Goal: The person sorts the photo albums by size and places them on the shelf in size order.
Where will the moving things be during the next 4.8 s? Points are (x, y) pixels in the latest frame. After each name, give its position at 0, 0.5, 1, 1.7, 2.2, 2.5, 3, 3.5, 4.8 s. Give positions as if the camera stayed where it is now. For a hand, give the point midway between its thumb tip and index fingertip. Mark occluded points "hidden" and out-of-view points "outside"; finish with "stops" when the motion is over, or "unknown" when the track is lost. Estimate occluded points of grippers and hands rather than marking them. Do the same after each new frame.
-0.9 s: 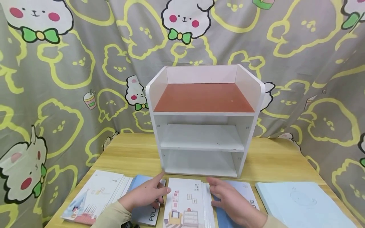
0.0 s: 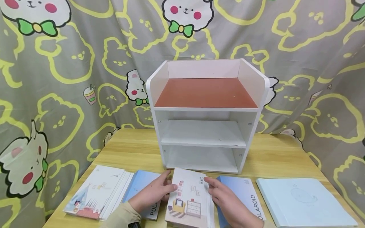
stack of white albums with room illustration: (189, 197) (190, 194) (184, 184) (185, 165) (183, 144) (182, 144) (182, 143) (181, 143) (180, 130)
left hand: (175, 178) (182, 188) (173, 179) (170, 160) (165, 146) (162, 144) (162, 144) (161, 143) (164, 157)
right hand: (206, 184) (206, 183) (208, 180) (200, 173) (199, 151) (204, 152) (209, 178) (202, 179) (199, 167)

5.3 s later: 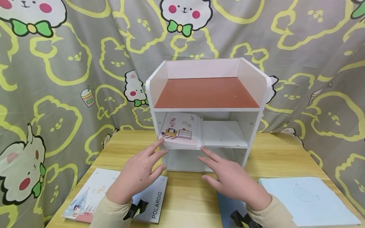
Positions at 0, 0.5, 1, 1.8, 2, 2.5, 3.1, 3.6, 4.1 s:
blue Polaroid album stack: (148, 199) (148, 199) (148, 199) (148, 199) (148, 199) (148, 199) (148, 199) (152, 197) (172, 192)
left hand: (167, 160) (167, 160) (168, 160) (168, 160) (168, 160) (168, 160) (155, 173) (147, 189) (167, 184)
right hand: (200, 169) (200, 167) (199, 167) (198, 169) (197, 169) (186, 189) (187, 196) (187, 195) (187, 192)

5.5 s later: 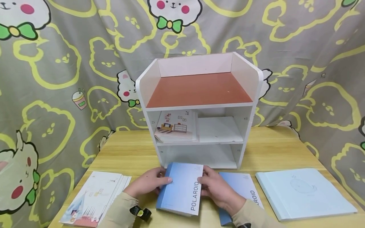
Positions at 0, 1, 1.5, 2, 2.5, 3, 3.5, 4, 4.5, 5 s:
blue Polaroid album stack: (181, 188) (182, 168) (182, 161) (182, 160) (181, 157) stops
blue Polaroid album stack: (240, 194) (240, 194) (240, 194) (240, 194) (240, 194) (240, 194) (234, 194) (216, 197) (196, 195) (197, 196)
left hand: (171, 179) (168, 173) (166, 177) (177, 183) (174, 183) (177, 181) (185, 188) stops
right hand: (196, 174) (183, 205) (187, 191) (194, 191) (191, 186) (198, 182) (220, 191) (203, 187) (192, 179) (209, 192)

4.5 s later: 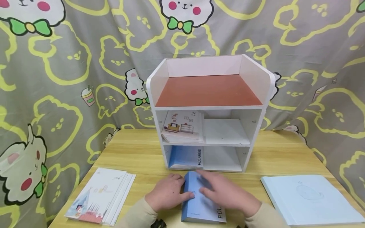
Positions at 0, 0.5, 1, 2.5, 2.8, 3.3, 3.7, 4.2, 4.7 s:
blue Polaroid album stack: (203, 196) (204, 197) (203, 196) (226, 164) (224, 161) (224, 162) (224, 159) stops
left hand: (190, 190) (189, 190) (193, 185) (211, 177) (211, 174) (212, 189) (212, 182) (214, 181) (221, 185)
right hand: (198, 180) (215, 193) (217, 192) (238, 174) (243, 176) (229, 187) (229, 184) (230, 173) (231, 183)

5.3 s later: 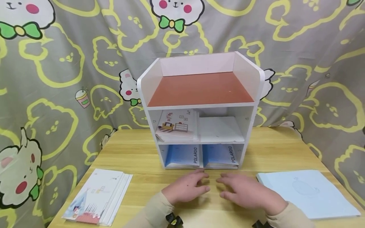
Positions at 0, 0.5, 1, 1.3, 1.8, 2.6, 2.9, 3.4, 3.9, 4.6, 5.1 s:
stack of white albums with tent illustration: (98, 196) (98, 196) (99, 195) (100, 195) (102, 197) (111, 194) (119, 193) (138, 195) (161, 199) (180, 201) (197, 199)
left hand: (209, 183) (153, 183) (113, 189) (113, 189) (115, 189) (124, 186) (130, 184) (148, 187) (170, 189) (189, 189) (207, 188)

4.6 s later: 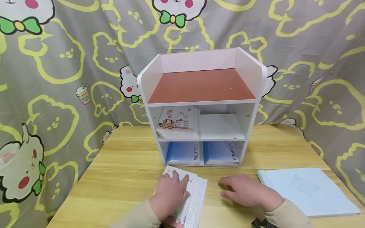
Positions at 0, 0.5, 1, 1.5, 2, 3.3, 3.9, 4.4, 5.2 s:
stack of white albums with tent illustration: (180, 198) (196, 196) (200, 196) (199, 195) (203, 194) (222, 138) (221, 140) (214, 160) (219, 145)
left hand: (189, 186) (207, 185) (202, 180) (182, 181) (191, 182) (195, 159) (199, 167) (204, 173) (199, 169)
right hand: (221, 191) (221, 191) (219, 183) (220, 168) (228, 163) (242, 149) (259, 151) (231, 162) (234, 167)

